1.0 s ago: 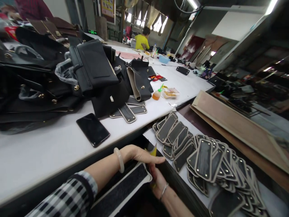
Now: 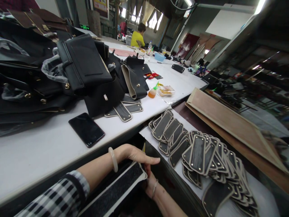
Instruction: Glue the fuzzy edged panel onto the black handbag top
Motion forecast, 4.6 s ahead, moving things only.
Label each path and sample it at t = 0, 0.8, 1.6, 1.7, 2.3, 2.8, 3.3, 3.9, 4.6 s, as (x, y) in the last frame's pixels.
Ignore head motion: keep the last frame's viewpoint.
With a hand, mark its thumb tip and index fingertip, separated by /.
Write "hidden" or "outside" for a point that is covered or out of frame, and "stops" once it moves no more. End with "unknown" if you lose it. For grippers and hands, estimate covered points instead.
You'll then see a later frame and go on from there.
black handbag with white-edged base: (118, 193) (122, 189) (122, 186) (122, 185) (124, 183) (122, 185) (112, 194) (116, 193) (117, 190)
yellow curved scraper tool: (144, 151) (156, 187) (151, 185) (150, 184) (146, 183) (142, 181) (132, 186) (153, 171) (151, 169)
left hand: (159, 160)/(148, 183) (146, 180)/(152, 164) (144, 175)/(151, 158) (144, 174)/(152, 158) (142, 172)/(151, 157) (144, 166)/(153, 154) (153, 166)/(152, 152) (138, 158)/(143, 159) (137, 157)/(145, 159)
right hand: (145, 165)/(144, 170) (152, 178)/(155, 189) (148, 176)/(149, 191) (147, 175)/(147, 192) (144, 174)/(144, 193) (142, 169)/(138, 187) (137, 169)/(127, 196) (149, 164)/(142, 164) (144, 165)/(140, 162)

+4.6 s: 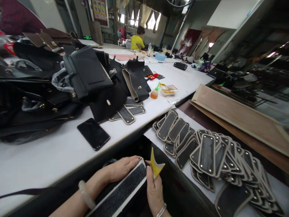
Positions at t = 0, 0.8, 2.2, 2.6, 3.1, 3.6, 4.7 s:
black handbag with white-edged base: (123, 192) hidden (129, 189) (129, 191) (129, 192) (130, 190) (124, 198)
yellow curved scraper tool: (156, 171) (166, 169) (149, 156) (149, 157) (149, 160) (151, 161) (161, 162)
right hand: (148, 167)/(145, 164) (160, 166)/(158, 180) (137, 152)/(145, 149) (137, 153)/(145, 151) (137, 153)/(146, 152) (139, 154)/(147, 154) (160, 149)/(151, 163)

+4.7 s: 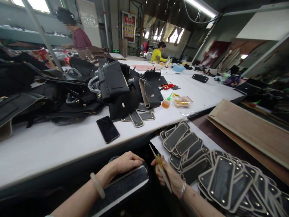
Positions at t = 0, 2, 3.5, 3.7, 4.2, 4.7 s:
black handbag with white-edged base: (123, 190) (99, 203) (91, 206) (92, 208) (93, 214) (96, 211)
yellow curved scraper tool: (162, 169) (130, 168) (85, 186) (86, 188) (94, 194) (101, 188)
left hand: (142, 164)/(145, 164) (64, 215)/(75, 196) (67, 215)/(69, 193) (68, 215)/(70, 192) outside/(75, 193) (64, 211)/(82, 193)
right hand: (162, 155)/(152, 168) (124, 163)/(134, 162) (61, 210)/(79, 183) (63, 208)/(81, 183) (71, 205)/(91, 187) (85, 183)/(105, 179)

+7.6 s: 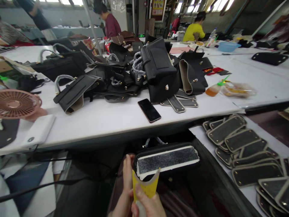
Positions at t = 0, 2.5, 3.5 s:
yellow curved scraper tool: (144, 193) (129, 111) (130, 109)
left hand: (125, 154)/(133, 150) (134, 167)/(135, 155) (136, 160)/(139, 154)
right hand: (138, 181)/(131, 196) (124, 110)/(127, 109) (192, 144)/(182, 143)

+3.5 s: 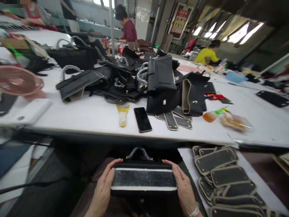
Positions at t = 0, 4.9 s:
black handbag with white-edged base: (143, 180) (144, 170)
left hand: (112, 169)/(118, 162) (112, 180)/(103, 195)
right hand: (174, 167)/(165, 163) (180, 181)/(176, 184)

